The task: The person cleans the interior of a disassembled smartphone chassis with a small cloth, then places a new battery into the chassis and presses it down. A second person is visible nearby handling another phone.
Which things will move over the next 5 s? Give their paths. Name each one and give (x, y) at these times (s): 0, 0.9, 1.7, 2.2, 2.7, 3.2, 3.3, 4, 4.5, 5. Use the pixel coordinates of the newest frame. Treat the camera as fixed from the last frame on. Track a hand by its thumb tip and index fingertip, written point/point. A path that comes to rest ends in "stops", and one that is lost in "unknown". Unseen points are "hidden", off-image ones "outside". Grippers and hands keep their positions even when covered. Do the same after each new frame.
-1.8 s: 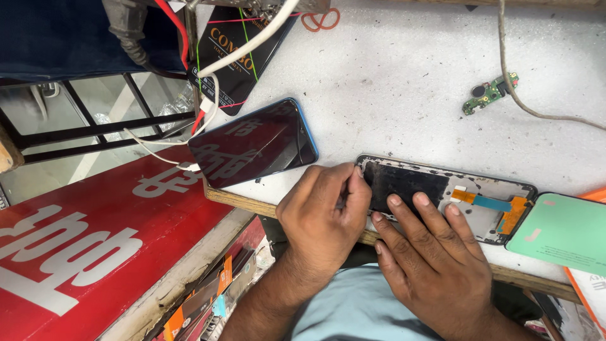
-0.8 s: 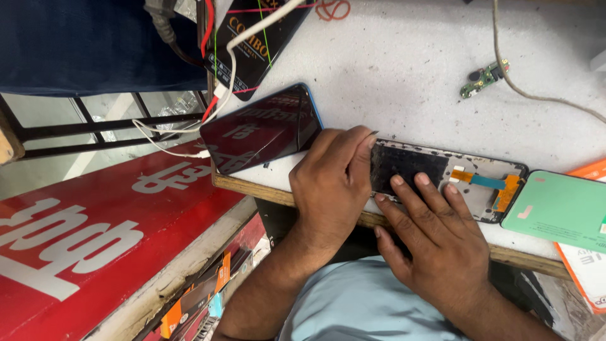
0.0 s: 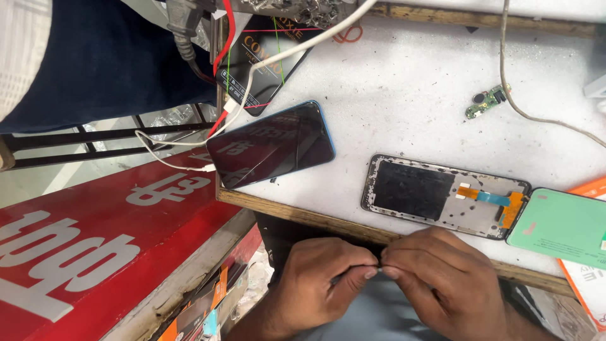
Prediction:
thin metal scraper blade: (379, 266) (378, 156) hidden hidden hidden hidden hidden hidden hidden (372, 159)
left hand: (375, 272)/(367, 263) (375, 164)/(373, 155) (387, 166)/(384, 155) (386, 168)/(381, 157) (388, 158)/(381, 159) (382, 158)/(374, 161) (382, 158)/(374, 161) (368, 167)/(363, 162) (376, 165)/(371, 159) (374, 160)/(367, 170)
right hand: (386, 271)/(390, 258) (387, 231)/(382, 212) (387, 227)/(385, 214) (387, 227)/(384, 213) (386, 229)/(384, 215) stops

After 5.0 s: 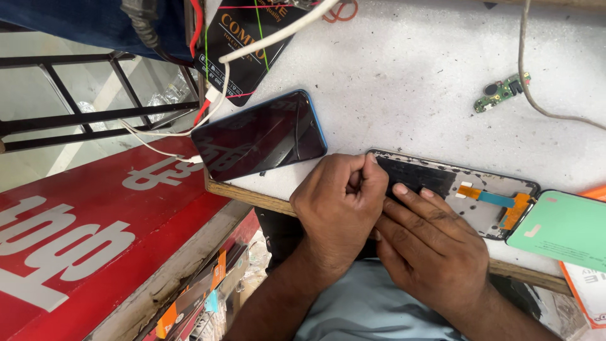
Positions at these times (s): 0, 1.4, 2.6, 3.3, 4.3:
thin metal scraper blade: (370, 154) hidden hidden hidden (345, 180)
open phone chassis with orange flex cable: (449, 193) (451, 189) (456, 189) (450, 192) (442, 206)
left hand: (373, 155)/(364, 167) (382, 170)/(379, 157) (406, 163)/(399, 159) (391, 158)/(380, 167) (345, 183)/(341, 177)
right hand: (383, 228)/(378, 216) (390, 232)/(385, 218) (393, 228)/(390, 220) (391, 233)/(388, 224) (393, 239)/(384, 225)

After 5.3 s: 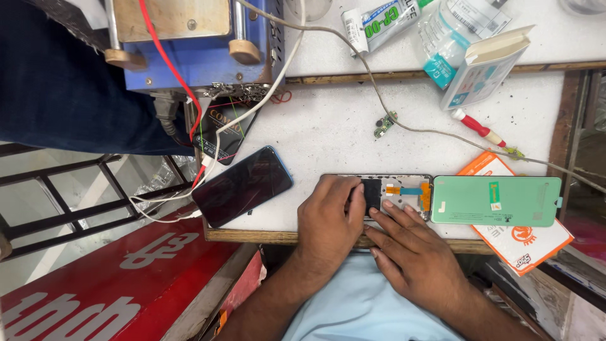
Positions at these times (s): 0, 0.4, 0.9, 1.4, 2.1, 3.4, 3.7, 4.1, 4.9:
left hand: (360, 188)/(356, 180) (370, 186)/(364, 180) (372, 184)/(366, 180) (371, 182)/(364, 182) (362, 184)/(357, 184) (347, 191)/(341, 184) (353, 188)/(347, 181) (354, 182)/(347, 181) (334, 204)/(336, 194)
right hand: (376, 253)/(366, 228) (377, 249)/(368, 229) (375, 249)/(367, 229) (373, 250)/(367, 232) (377, 251)/(370, 233) (354, 254)/(346, 233) (356, 252)/(348, 231) (356, 250)/(349, 229) (360, 236)/(353, 217)

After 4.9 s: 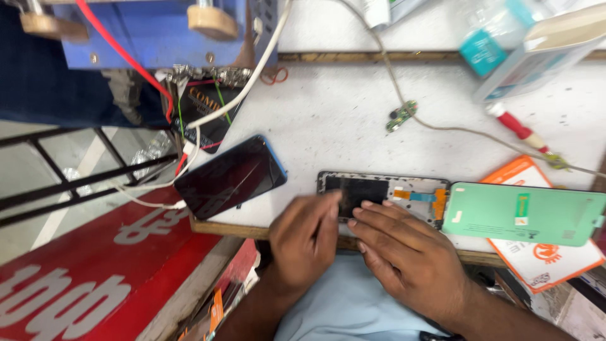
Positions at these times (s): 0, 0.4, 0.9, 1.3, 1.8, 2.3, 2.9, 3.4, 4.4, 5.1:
thin metal scraper blade: hidden (356, 234) hidden hidden hidden hidden (347, 216) (348, 206) (348, 211) (345, 217)
left hand: (333, 208)/(336, 197) (346, 235)/(345, 226) (335, 207)/(328, 201) (333, 204)/(331, 194) (331, 202)/(329, 193) (326, 207)/(325, 199) (339, 218)/(335, 210) (339, 202)/(337, 194) (337, 203)/(335, 196) (335, 219)/(335, 211)
right hand: (361, 245)/(355, 224) (370, 238)/(372, 229) (383, 243)/(384, 237) (399, 224)/(391, 217) (389, 219)/(388, 209) (389, 225)/(418, 163) (368, 227)/(362, 214) (367, 221)/(363, 206) (369, 222)/(364, 207) (370, 250)/(364, 236)

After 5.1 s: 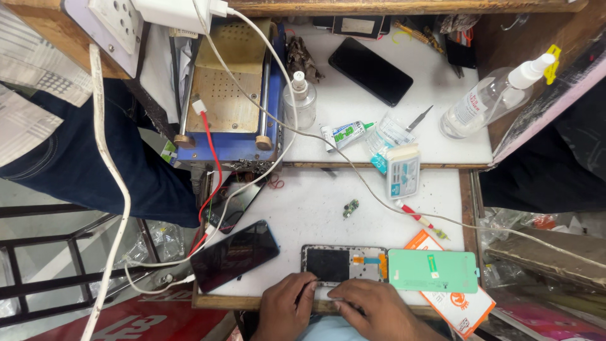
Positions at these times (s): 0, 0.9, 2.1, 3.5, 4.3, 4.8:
left hand: (312, 284)/(312, 279) (298, 274)/(297, 264) (316, 265)/(311, 256) (322, 260)/(317, 256) (317, 258)/(313, 256) (329, 258)/(324, 265)
right hand: (341, 309)/(335, 297) (345, 275)/(337, 256) (325, 298)/(328, 250) (327, 299)/(332, 249) (328, 299)/(333, 250) (333, 296)/(331, 250)

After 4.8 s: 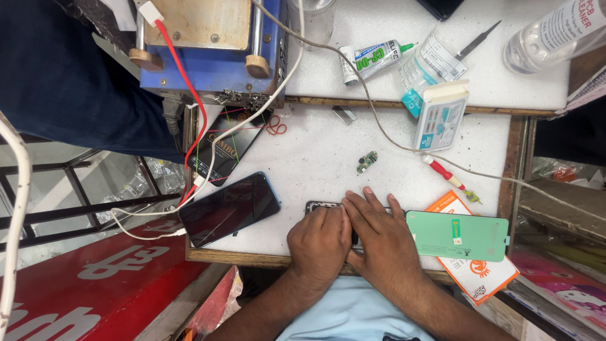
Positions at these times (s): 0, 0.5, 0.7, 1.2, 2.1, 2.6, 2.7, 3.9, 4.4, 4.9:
left hand: (343, 212)/(337, 220) (346, 216)/(341, 224) (329, 218)/(326, 214) (331, 223)/(327, 214) (327, 211)/(323, 210) (338, 216)/(332, 213) (337, 215)/(332, 213) (340, 216)/(334, 212) (341, 214)/(334, 212) (336, 216)/(330, 214)

